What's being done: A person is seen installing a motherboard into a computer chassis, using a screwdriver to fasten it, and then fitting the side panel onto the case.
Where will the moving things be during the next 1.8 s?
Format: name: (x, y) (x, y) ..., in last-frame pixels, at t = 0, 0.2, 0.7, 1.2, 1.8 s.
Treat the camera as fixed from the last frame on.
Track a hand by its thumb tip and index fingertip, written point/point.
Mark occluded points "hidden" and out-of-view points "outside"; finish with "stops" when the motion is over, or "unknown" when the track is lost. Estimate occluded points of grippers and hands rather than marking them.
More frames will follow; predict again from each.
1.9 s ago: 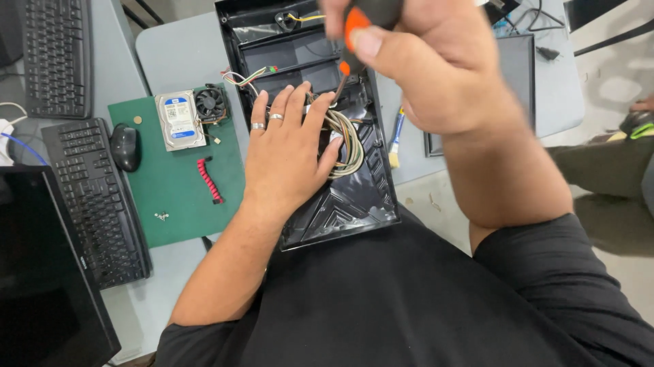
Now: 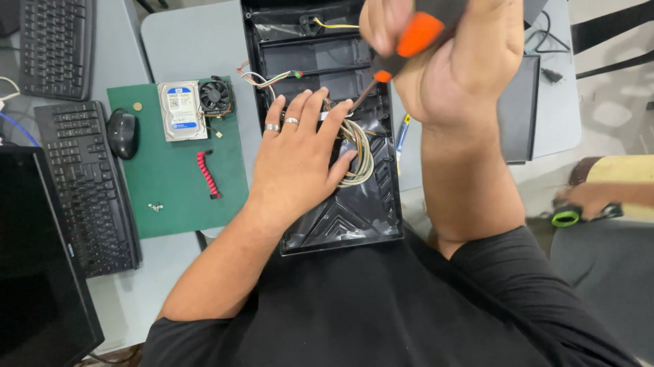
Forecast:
black and orange screwdriver: (412, 43) (407, 48) (362, 65) (396, 44) (415, 46)
right hand: outside (504, 25)/outside (412, 35)/(364, 17) outside (513, 27)/outside

